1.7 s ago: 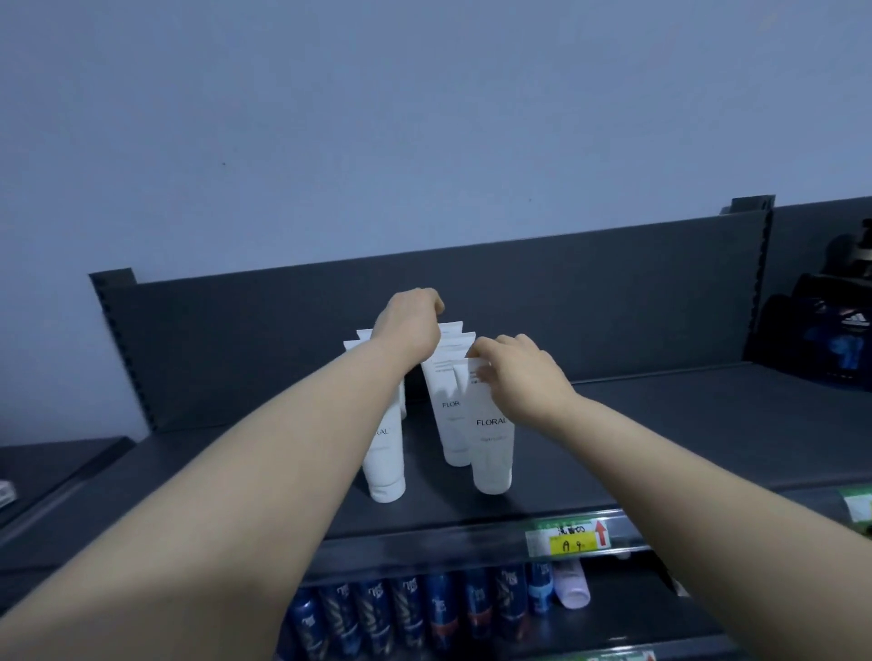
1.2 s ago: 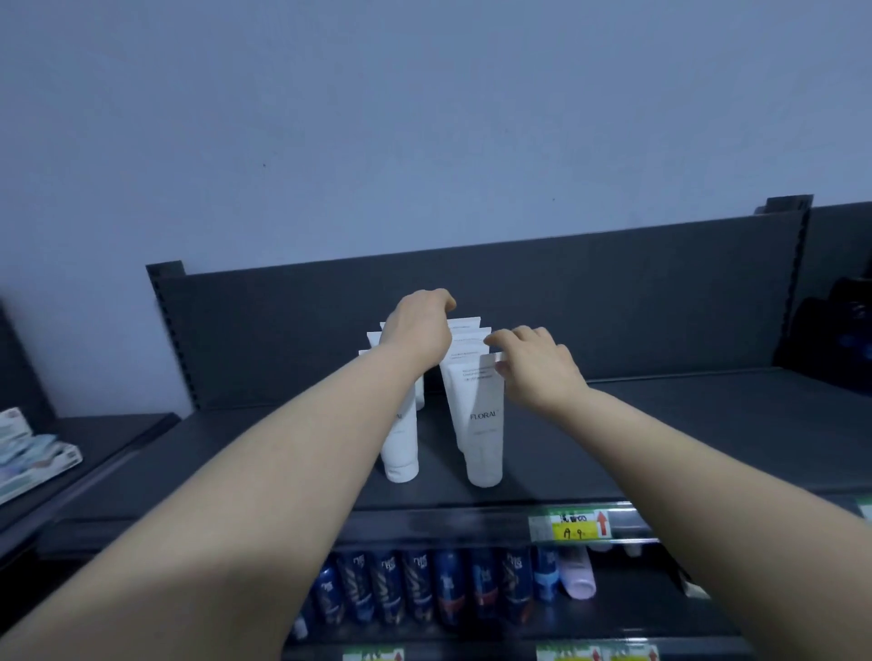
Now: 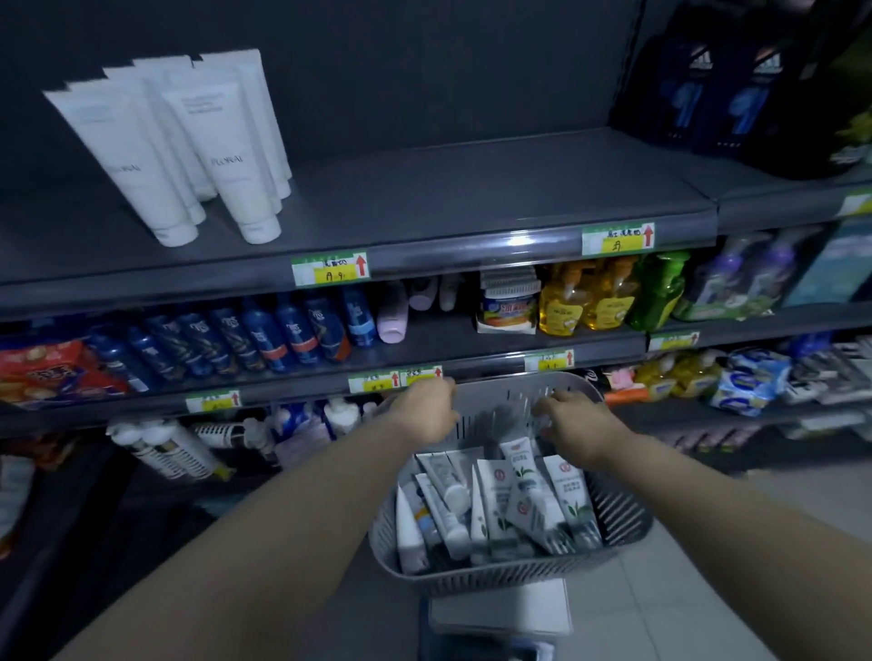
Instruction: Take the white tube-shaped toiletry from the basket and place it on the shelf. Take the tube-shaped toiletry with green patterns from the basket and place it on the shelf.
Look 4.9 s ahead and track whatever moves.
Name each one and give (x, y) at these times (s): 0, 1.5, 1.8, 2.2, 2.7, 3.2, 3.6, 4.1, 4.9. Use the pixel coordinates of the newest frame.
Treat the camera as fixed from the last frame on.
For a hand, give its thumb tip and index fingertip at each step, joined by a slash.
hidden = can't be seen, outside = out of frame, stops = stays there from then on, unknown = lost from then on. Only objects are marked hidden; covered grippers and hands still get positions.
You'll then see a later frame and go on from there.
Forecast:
white tube with green leaf print: (529, 519) (512, 508) (478, 477) (378, 421) (332, 202) (286, 84) (295, 78) (309, 101) (313, 58)
white tube with green seaweed print: hidden (561, 480) (529, 466) (481, 429) (443, 248) (389, 126) (371, 122) (340, 128) (325, 128)
left hand: (452, 410)/(448, 398) (486, 477)/(483, 465) (458, 456)/(453, 447) (386, 367)/(395, 359) (330, 139)/(345, 135) (273, 28)/(293, 34) (290, 27)/(308, 40) (312, 46)/(326, 49) (258, 10)/outside
right hand: (540, 425)/(534, 405) (564, 447)/(547, 440) (531, 428)/(519, 420) (486, 394)/(478, 378) (462, 187)/(443, 160) (397, 59)/(378, 43) (380, 67)/(360, 49) (338, 71)/(328, 65) (349, 75)/(339, 47)

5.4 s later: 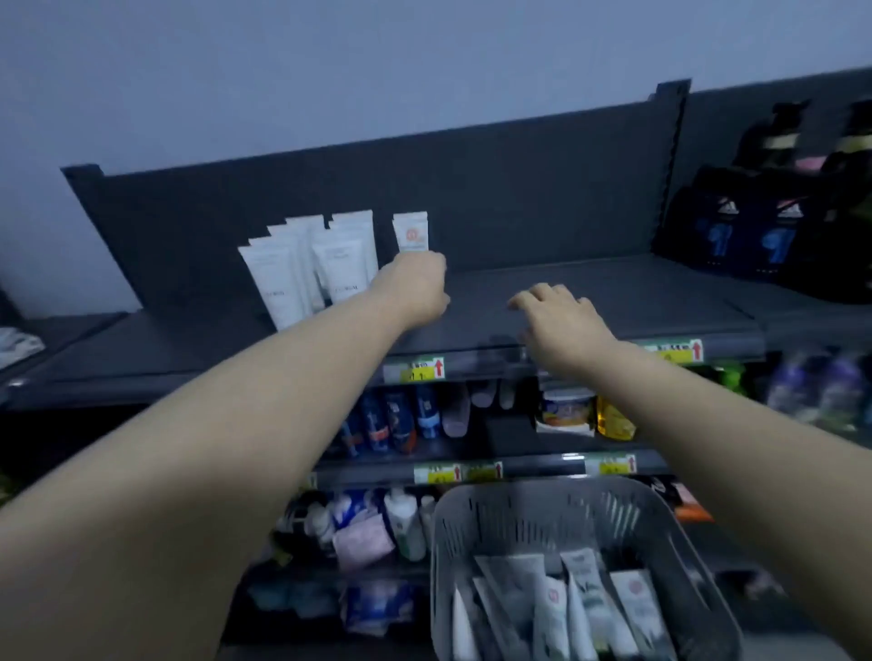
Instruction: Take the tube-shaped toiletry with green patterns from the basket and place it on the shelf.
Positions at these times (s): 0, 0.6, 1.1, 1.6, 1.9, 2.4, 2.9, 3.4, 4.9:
white tube with green leaf print: (550, 617) (550, 617) (550, 617) (552, 650) (531, 601) (514, 570) (497, 518) (470, 420) (392, 243)
white tube with green leaf print: (579, 620) (579, 620) (579, 620) (579, 620) (579, 620) (587, 644) (580, 551) (588, 457) (403, 286)
left hand: (439, 293)/(433, 275) (513, 520)/(506, 521) (528, 576)/(527, 568) (553, 592)/(534, 588) (503, 560)/(504, 569) (498, 533)/(497, 535) (485, 470)/(486, 474) (447, 366)/(461, 366) (363, 190)/(385, 176)
right hand: (527, 327)/(513, 298) (610, 536)/(596, 513) (631, 608)/(607, 573) (635, 589)/(610, 569) (600, 588)/(568, 561) (580, 607)/(576, 597) (589, 511)/(584, 517) (596, 415)/(590, 427) (414, 240)/(405, 237)

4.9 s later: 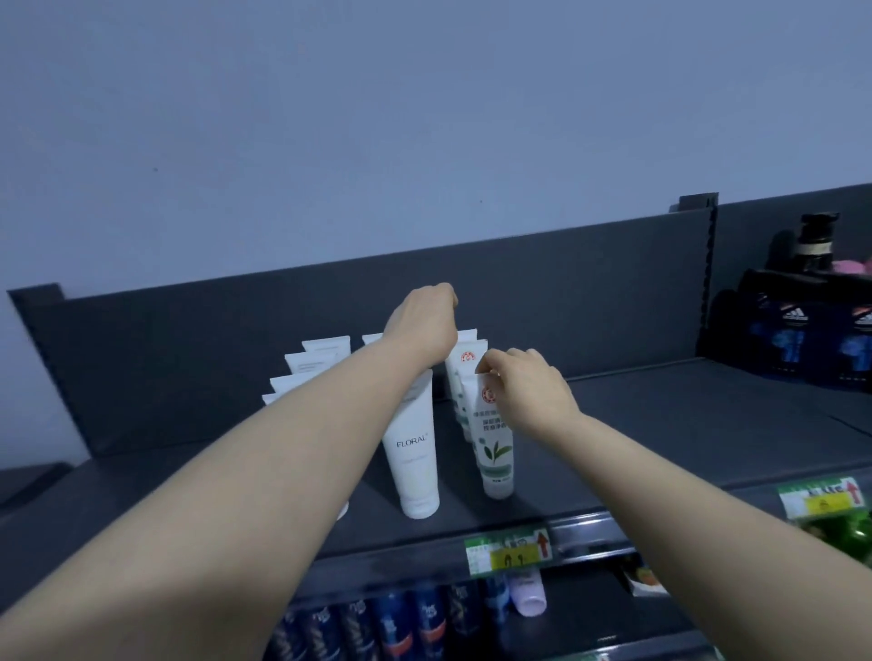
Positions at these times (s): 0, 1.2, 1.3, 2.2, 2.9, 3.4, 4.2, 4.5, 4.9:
left hand: (428, 317)/(448, 298) (622, 627)/(602, 578) outside/(623, 613) outside outside outside outside outside outside
right hand: (498, 375)/(480, 370) (755, 629)/(719, 587) outside/(746, 630) outside outside outside outside outside outside

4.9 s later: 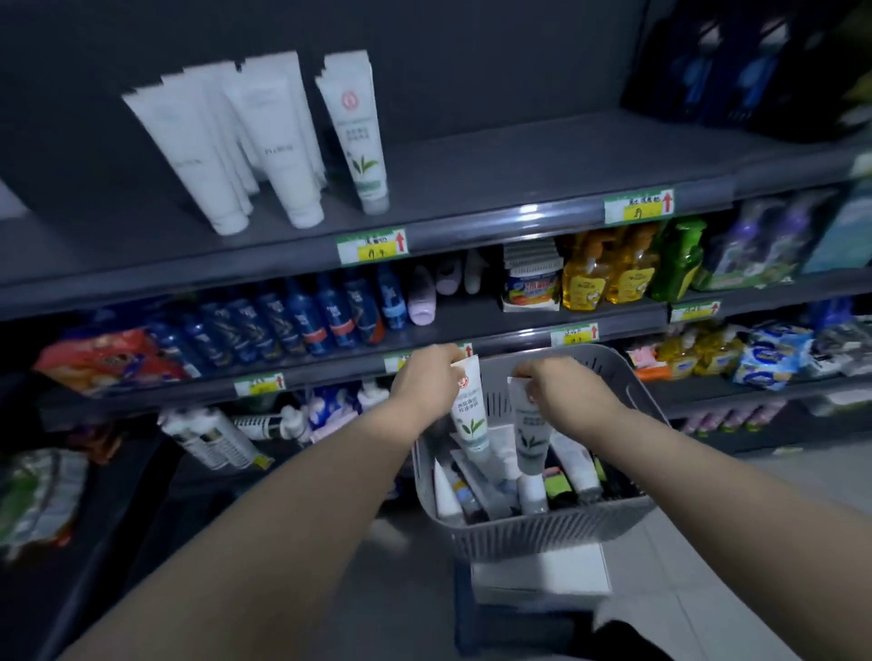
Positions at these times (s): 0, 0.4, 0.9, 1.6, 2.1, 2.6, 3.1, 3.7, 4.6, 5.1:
white tube with green leaf print: (469, 406) (443, 264) (435, 67) (410, 89) (407, 55) stops
white tube with green leaf print: (530, 424) (535, 283) (519, 100) (450, 111) (413, 113) stops
left hand: (455, 371)/(465, 369) (423, 195)/(436, 194) (405, 5)/(423, 12) (400, 50)/(415, 62) (380, 15)/(394, 14) outside (393, 111)/(398, 95) (471, 375)/(471, 355) (487, 444)/(471, 448) (500, 461)/(464, 441)
right hand: (541, 386)/(512, 379) (550, 231)/(514, 213) (540, 42)/(502, 31) (468, 58)/(439, 58) (423, 60)/(398, 57) (433, 50)/(417, 25) (491, 137)/(461, 113) (572, 378)/(550, 355) (575, 416)/(552, 405) (563, 429)/(544, 420)

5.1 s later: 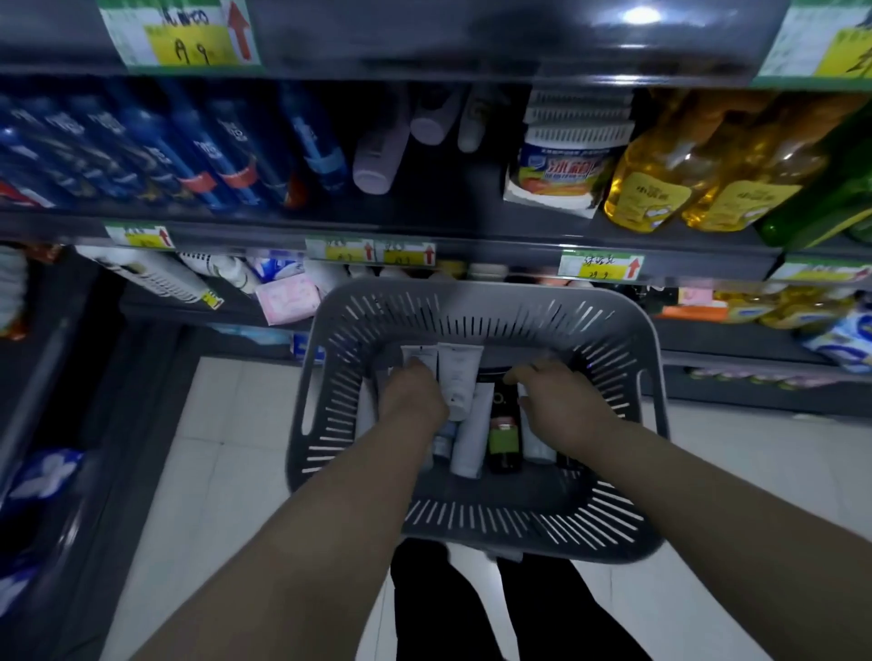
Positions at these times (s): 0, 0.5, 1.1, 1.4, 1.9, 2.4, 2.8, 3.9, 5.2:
white tube with green leaf print: hidden (467, 392) (511, 414) (509, 401) (506, 399) (508, 416) (500, 413) (436, 389) outside
white tube with green leaf print: hidden hidden (416, 394) (416, 394) (431, 400) (429, 373) (443, 389) (339, 229) outside
left hand: (439, 402)/(406, 363) (430, 438)/(462, 401) (426, 424)/(423, 415) (426, 390)/(398, 359) (431, 384)/(428, 398) (428, 381)/(424, 380) (455, 398)/(434, 377) (189, 137)/(234, 129) unknown
right hand: (526, 397)/(509, 374) (500, 377)/(505, 330) (509, 386)/(507, 375) (511, 379)/(506, 368) (509, 376)/(498, 369) (512, 397)/(503, 385) (502, 394)/(497, 382) (473, 359)/(446, 324) unknown

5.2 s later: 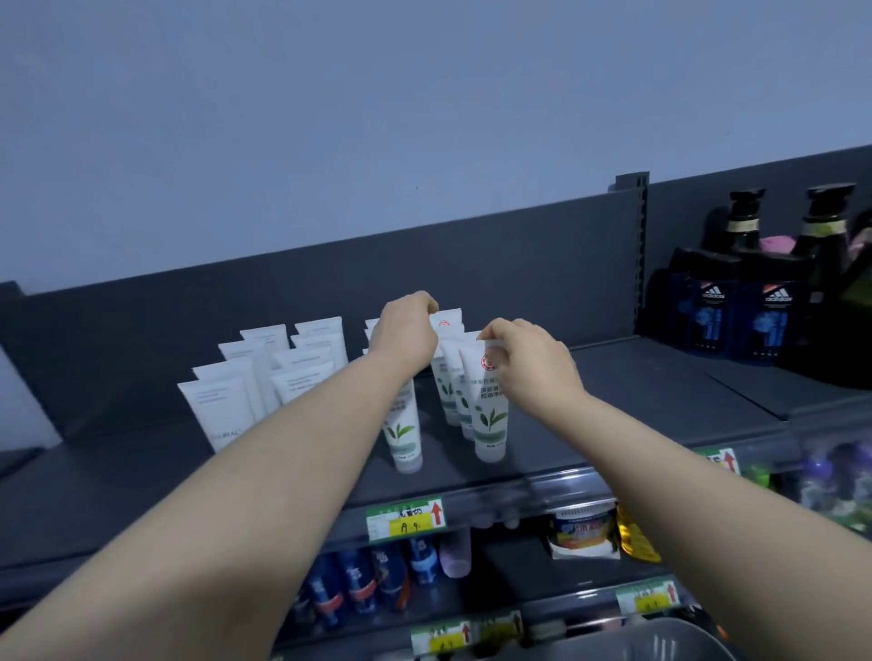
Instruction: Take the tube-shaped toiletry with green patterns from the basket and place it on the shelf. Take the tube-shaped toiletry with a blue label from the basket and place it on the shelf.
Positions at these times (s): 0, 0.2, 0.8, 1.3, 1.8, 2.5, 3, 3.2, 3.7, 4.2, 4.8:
white tube with green leaf print: (486, 401) (464, 400) (474, 405) stops
short white tube with blue lettering: outside outside outside outside outside outside outside outside outside outside (573, 371)
white tube with blue lettering: outside outside outside outside outside outside outside outside outside outside (704, 424)
left hand: (408, 324)/(430, 301) (390, 327)/(413, 306) (406, 351)/(433, 321) (489, 546)/(490, 499) outside outside outside outside outside (603, 623)/(591, 605) (545, 327)/(561, 326)
right hand: (503, 350)/(482, 346) (481, 359)/(459, 356) (508, 372)/(484, 343) (620, 566)/(583, 513) outside outside outside outside outside (688, 623)/(669, 608) (688, 366)/(652, 357)

